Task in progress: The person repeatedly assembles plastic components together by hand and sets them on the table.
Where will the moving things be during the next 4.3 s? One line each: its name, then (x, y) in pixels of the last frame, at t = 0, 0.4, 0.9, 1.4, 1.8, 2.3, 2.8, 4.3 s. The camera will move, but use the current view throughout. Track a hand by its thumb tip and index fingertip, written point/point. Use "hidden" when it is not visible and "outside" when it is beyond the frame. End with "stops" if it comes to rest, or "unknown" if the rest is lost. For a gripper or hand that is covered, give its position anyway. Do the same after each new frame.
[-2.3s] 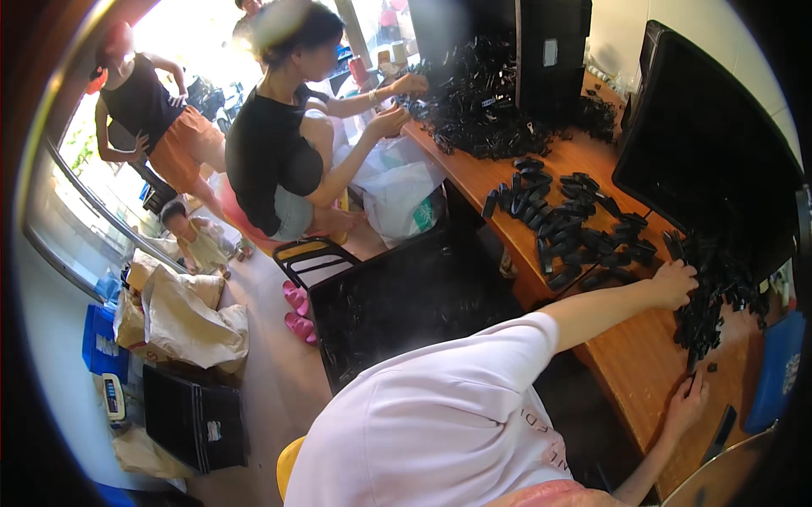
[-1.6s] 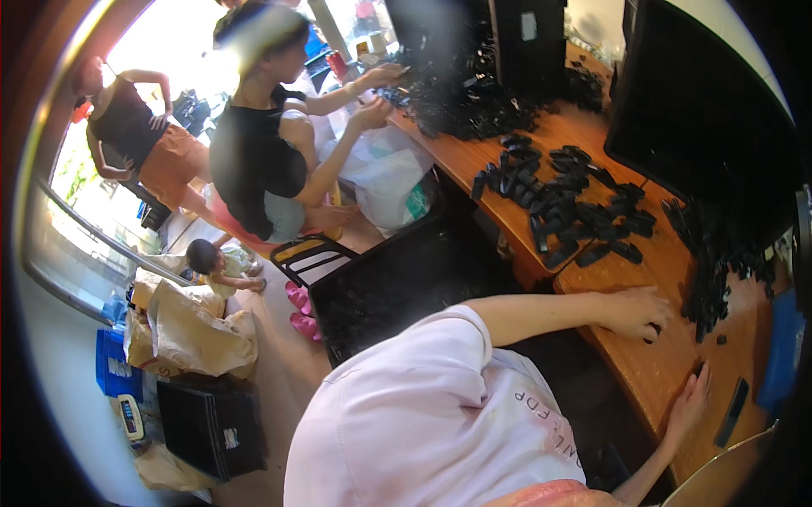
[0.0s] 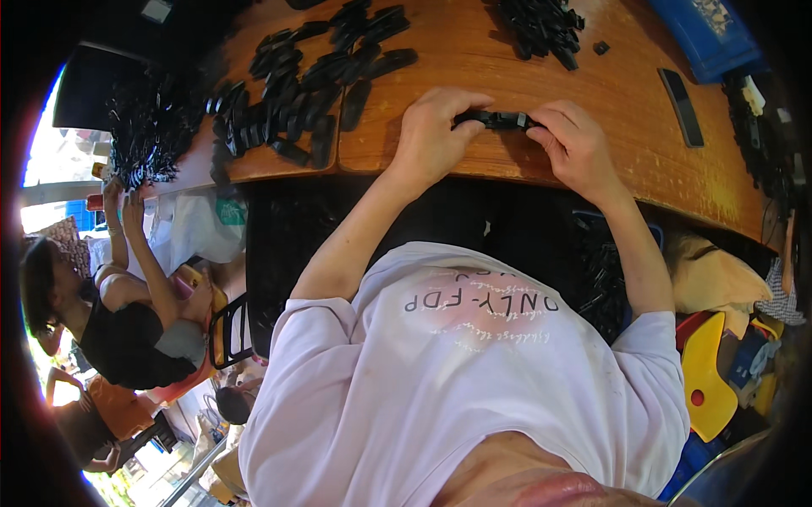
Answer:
black plastic clip body: (480, 119) (477, 121) (475, 112) (410, 59) (401, 55) (401, 55) hidden hidden
small black plastic cap: (523, 120) (514, 122) (495, 108) hidden hidden hidden hidden hidden
black plastic clip body: hidden hidden hidden hidden (525, 39) (484, 80) (450, 71) hidden
small black plastic cap: (600, 48) (600, 48) (600, 48) (600, 48) (600, 48) (608, 60) (556, 107) hidden
left hand: (477, 125)/(485, 98) (480, 127)/(489, 104) (474, 118)/(488, 94) (398, 70)/(405, 48) (519, 48)/(534, 29) (467, 76)/(464, 70) (433, 58)/(432, 44) (449, 53)/(463, 29)
right hand: (532, 136)/(534, 120) (528, 132)/(528, 119) (495, 119)/(506, 117) (592, 75)/(598, 60) (593, 75)/(593, 65) (605, 59)/(603, 52) (562, 115)/(566, 101) (587, 53)/(573, 28)

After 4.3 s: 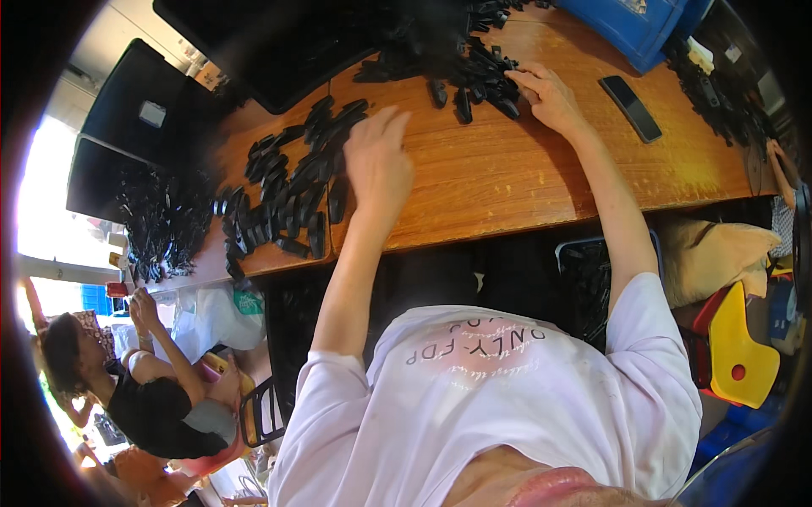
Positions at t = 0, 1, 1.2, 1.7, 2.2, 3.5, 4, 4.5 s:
black plastic clip body: (463, 105) (457, 158) (455, 167) (443, 165) (389, 161) (389, 161) hidden hidden
small black plastic cap: hidden (508, 155) (479, 160) hidden hidden hidden hidden hidden
black plastic clip body: (502, 104) (502, 104) (502, 104) (502, 104) (506, 129) (463, 171) (414, 160) (379, 156)
small black plastic cap: hidden hidden hidden hidden (504, 74) (485, 165) hidden hidden
black plastic clip body: hidden hidden hidden hidden hidden (463, 110) (463, 110) (481, 127)
small black plastic cap: hidden hidden hidden hidden hidden (509, 116) (512, 124) (514, 132)
left hand: (401, 139)/(407, 114) (448, 166)/(453, 139) (453, 172)/(458, 147) (431, 175)/(438, 150) (495, 132)/(501, 115) (453, 178)/(459, 160) (406, 168)/(413, 148) (458, 127)/(469, 111)
right hand: (524, 94)/(505, 75) (509, 162)/(510, 149) (486, 167)/(488, 158) (474, 158)/(477, 152) (507, 79)/(512, 71) (488, 178)/(494, 167) (483, 146)/(490, 132) (511, 135)/(507, 119)

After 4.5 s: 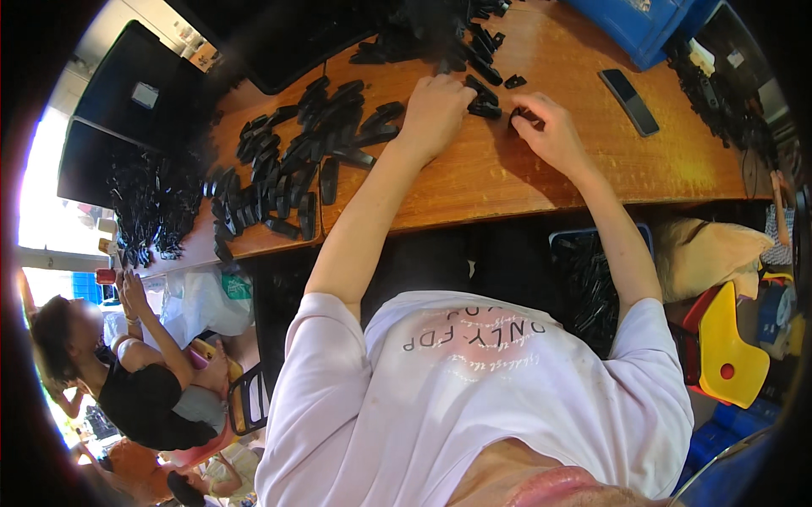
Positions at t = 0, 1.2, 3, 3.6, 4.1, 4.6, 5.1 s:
black plastic clip body: (483, 110) (461, 155) (394, 133) (394, 133) hidden hidden hidden
small black plastic cap: (518, 117) (482, 155) hidden hidden hidden hidden hidden
black plastic clip body: (482, 90) (482, 90) (466, 137) (463, 151) (415, 110) (388, 117) (362, 125)
small black plastic cap: (514, 81) (514, 81) (525, 137) (487, 150) hidden hidden hidden
black plastic clip body: hidden (439, 72) (439, 72) (439, 72) (439, 72) (439, 72) (467, 129)
left hand: (460, 109)/(472, 93) (460, 162)/(468, 144) (452, 145)/(460, 120) (458, 157)/(467, 132) (406, 125)/(411, 105) (417, 84)/(415, 63) (450, 134)/(457, 117)
right hand: (513, 120)/(511, 104) (485, 162)/(491, 154) (528, 145)/(527, 128) (493, 161)/(496, 149) (498, 63)/(485, 49) (524, 90)/(502, 76) (509, 107)/(513, 99)

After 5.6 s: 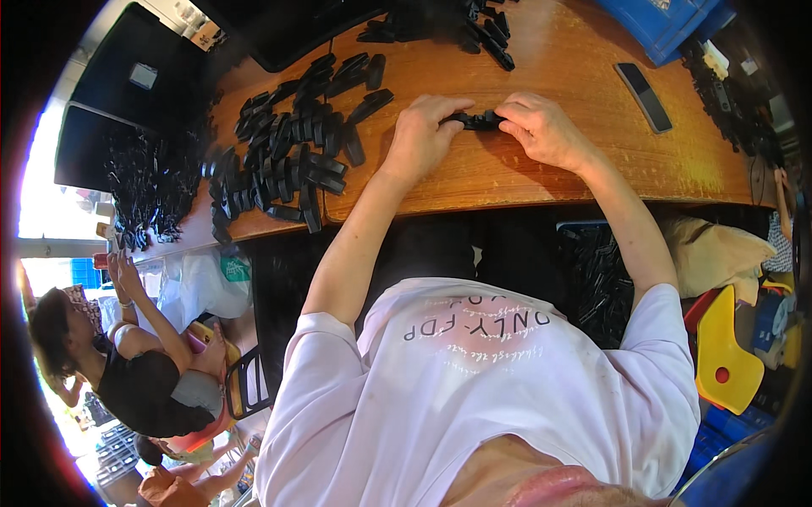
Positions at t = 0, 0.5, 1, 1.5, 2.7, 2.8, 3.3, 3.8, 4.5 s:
black plastic clip body: (464, 120) (461, 112) (453, 97) hidden (436, 97) (436, 97) (436, 97) (436, 97) hidden
black plastic clip body: hidden hidden hidden (527, 113) (488, 131) (487, 133) (482, 135) (491, 139) (481, 115)
small black plastic cap: hidden hidden hidden (557, 81) (529, 121) (531, 128) (511, 134) (520, 137) hidden
left hand: (457, 125)/(468, 103) (445, 125)/(454, 104) (438, 111)/(440, 89) (470, 99)/(470, 76) (477, 140)/(481, 121) (476, 139)/(480, 122) (477, 140)/(483, 121) (483, 141)/(490, 120) (464, 111)/(484, 93)
right hand: (503, 126)/(501, 116) (494, 57)/(492, 52) (505, 30)/(502, 24) (540, 81)/(541, 79) (539, 125)/(541, 119) (541, 134)/(545, 129) (519, 144)/(519, 130) (526, 146)/(523, 134) (491, 117)/(493, 106)

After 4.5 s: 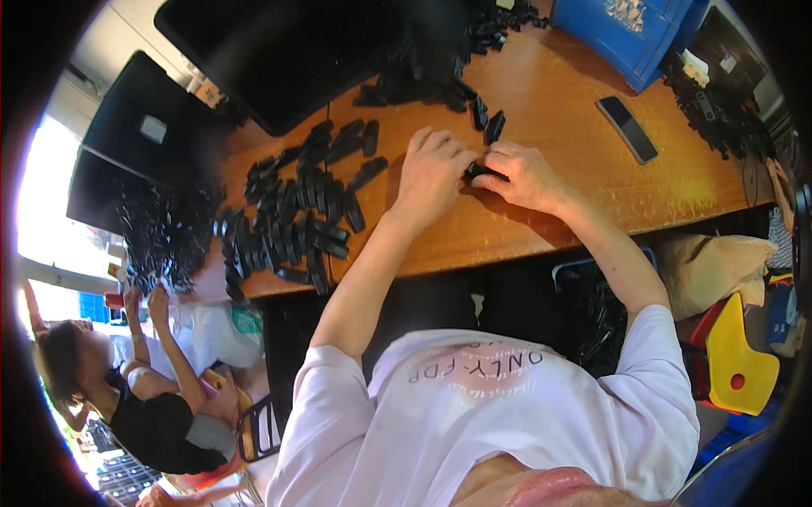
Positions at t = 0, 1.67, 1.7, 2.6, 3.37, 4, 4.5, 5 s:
black plastic clip body: (494, 127) (494, 127) (494, 127) (484, 193) (470, 212) (393, 190) hidden hidden
small black plastic cap: hidden hidden hidden (523, 151) (492, 210) hidden hidden hidden
left hand: (458, 170)/(475, 151) (341, 171)/(342, 148) (339, 167)/(340, 145) (455, 216)/(477, 202) (456, 214)/(468, 197) (382, 198)/(381, 181) (328, 360)/(313, 346) (400, 310)/(397, 296)
right hand: (483, 173)/(485, 162) (525, 68)/(520, 62) (531, 73)/(526, 67) (531, 151)/(541, 156) (500, 220)/(499, 205) (484, 195)/(482, 184) (501, 182)/(495, 174) (507, 183)/(501, 175)

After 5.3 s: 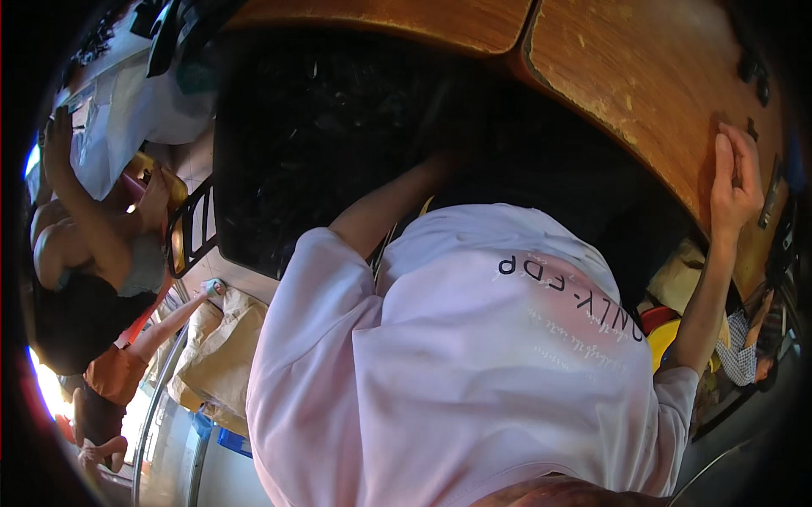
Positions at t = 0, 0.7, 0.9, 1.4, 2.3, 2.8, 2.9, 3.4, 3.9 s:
black plastic clip body: (747, 67) (747, 67) (747, 67) (747, 67) (747, 67) (747, 67) (747, 67) (738, 59) (711, 78)
small black plastic cap: (753, 135) (753, 135) (753, 135) (753, 135) (749, 130) (746, 127) (744, 126) (741, 128) (729, 111)
bunch of black plastic clips: hidden outside outside outside hidden outside (331, 37) hidden hidden
left hand: (467, 165)/(473, 160) (570, 109)/(575, 104) (565, 122)/(571, 116) (488, 115)/(490, 104) unknown
right hand: (721, 135)/(722, 125) (709, 152)/(716, 143) (708, 151)/(716, 143) (708, 135)/(712, 129) (735, 110)/(743, 102) (742, 126)/(744, 121) (743, 124)/(743, 121) (740, 126)/(742, 124) (720, 117)/(727, 112)

